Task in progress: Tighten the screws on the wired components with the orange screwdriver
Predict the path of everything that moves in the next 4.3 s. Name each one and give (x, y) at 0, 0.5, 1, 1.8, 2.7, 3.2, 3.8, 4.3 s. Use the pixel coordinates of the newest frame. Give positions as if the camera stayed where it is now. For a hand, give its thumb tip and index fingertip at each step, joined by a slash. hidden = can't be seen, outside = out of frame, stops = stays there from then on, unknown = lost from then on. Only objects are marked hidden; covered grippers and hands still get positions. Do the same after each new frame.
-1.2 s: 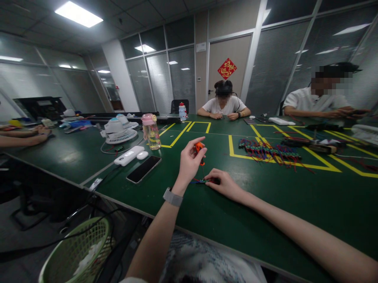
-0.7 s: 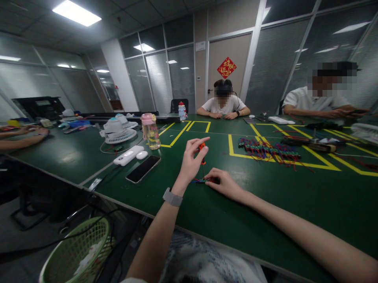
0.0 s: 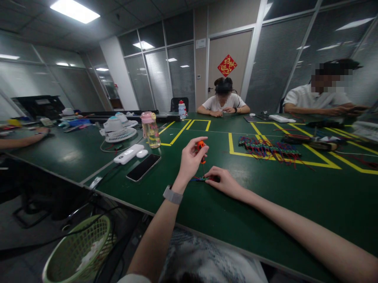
orange and black screwdriver: (203, 156) (202, 155) (202, 156) (203, 156) (202, 157) (203, 157) (203, 156) (196, 152)
left hand: (207, 146)/(207, 137) (203, 144)/(207, 137) (204, 144)/(207, 136) (204, 144)/(209, 137) (207, 146)/(207, 139) (204, 144)/(207, 136) (204, 145)/(210, 137) (197, 139)/(202, 133)

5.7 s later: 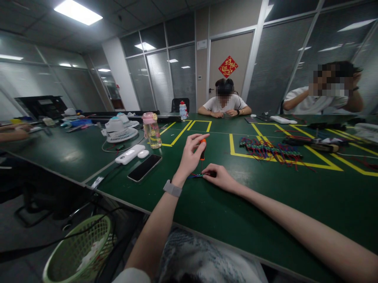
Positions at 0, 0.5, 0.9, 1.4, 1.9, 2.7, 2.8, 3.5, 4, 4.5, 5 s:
right hand: (204, 176)/(201, 175) (204, 177)/(201, 176) (203, 177)/(201, 176) (203, 177)/(202, 176) (203, 177)/(201, 173) (204, 176)/(203, 173) (204, 175)/(203, 172) (204, 176)/(201, 174) (204, 175)/(201, 172) (204, 176)/(201, 166) (204, 174)/(202, 168)

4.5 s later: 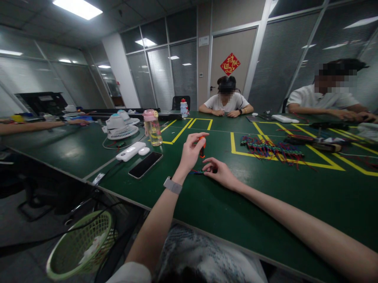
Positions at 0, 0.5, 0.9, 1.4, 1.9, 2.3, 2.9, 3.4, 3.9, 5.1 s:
orange and black screwdriver: (202, 153) (201, 150) (202, 151) (200, 150) (193, 147) (197, 164) (198, 164) (181, 142) (177, 142) (183, 144)
small component with red and blue wires: (200, 172) (199, 171) (199, 170) (199, 171) (200, 170) (203, 171) (203, 170) (202, 164) (227, 174) (293, 178)
left hand: (205, 140)/(208, 136) (202, 138)/(205, 133) (205, 140)/(206, 131) (205, 141)/(203, 130) (201, 147)/(202, 143) (199, 173)/(200, 170) (200, 173)/(201, 168) (194, 144)/(192, 139) (184, 138)/(186, 137) (190, 140)/(192, 140)
right hand: (204, 173)/(202, 164) (205, 171)/(203, 166) (207, 172)/(203, 171) (207, 173)/(201, 172) (206, 172)/(200, 171) (206, 171)/(203, 173) (206, 171)/(204, 173) (204, 165)/(204, 166) (231, 176)/(232, 178) (302, 182)/(302, 183)

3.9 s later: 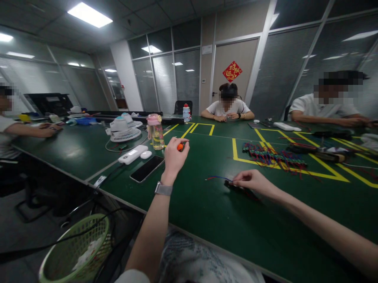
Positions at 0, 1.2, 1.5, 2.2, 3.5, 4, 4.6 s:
orange and black screwdriver: (180, 147) (186, 149) (186, 149) (186, 150) (188, 150) stops
small component with red and blue wires: (229, 182) (296, 188) (297, 189) (301, 185) hidden (301, 158) hidden
left hand: (187, 143)/(189, 142) (193, 146)/(195, 146) (193, 146)/(195, 146) (192, 146)/(195, 146) (194, 147)/(196, 148) stops
right hand: (233, 184)/(234, 185) (306, 192)/(306, 193) (306, 193)/(306, 193) (320, 193)/(311, 187) unknown

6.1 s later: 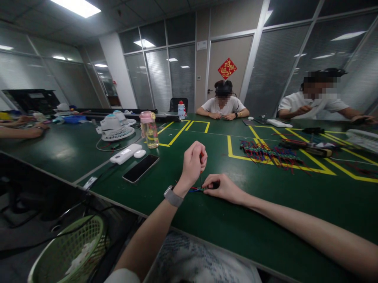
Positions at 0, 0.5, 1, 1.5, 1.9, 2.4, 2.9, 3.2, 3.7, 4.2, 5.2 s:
orange and black screwdriver: (201, 167) (202, 167) (199, 160) (203, 160) (203, 159) stops
small component with red and blue wires: (200, 189) (199, 189) (198, 180) stops
left hand: (201, 143)/(203, 154) (204, 145)/(206, 153) (201, 142)/(209, 146) (210, 148)/(212, 145) (209, 148)/(212, 143) (209, 148)/(209, 143) (203, 144)/(208, 141) (206, 147)/(208, 142) (206, 148)/(209, 143) (204, 146)/(207, 143) (202, 145)/(208, 138)
right hand: (204, 193)/(202, 190) (205, 193)/(202, 190) (203, 183)/(201, 181) stops

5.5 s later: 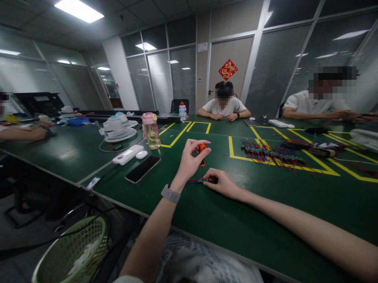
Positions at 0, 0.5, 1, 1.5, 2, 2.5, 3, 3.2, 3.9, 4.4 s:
right hand: (205, 183)/(203, 182) (205, 183)/(203, 182) (205, 183)/(203, 182) (205, 183)/(203, 181) (203, 183)/(202, 178) (200, 173)/(201, 163) (204, 184)/(203, 181) stops

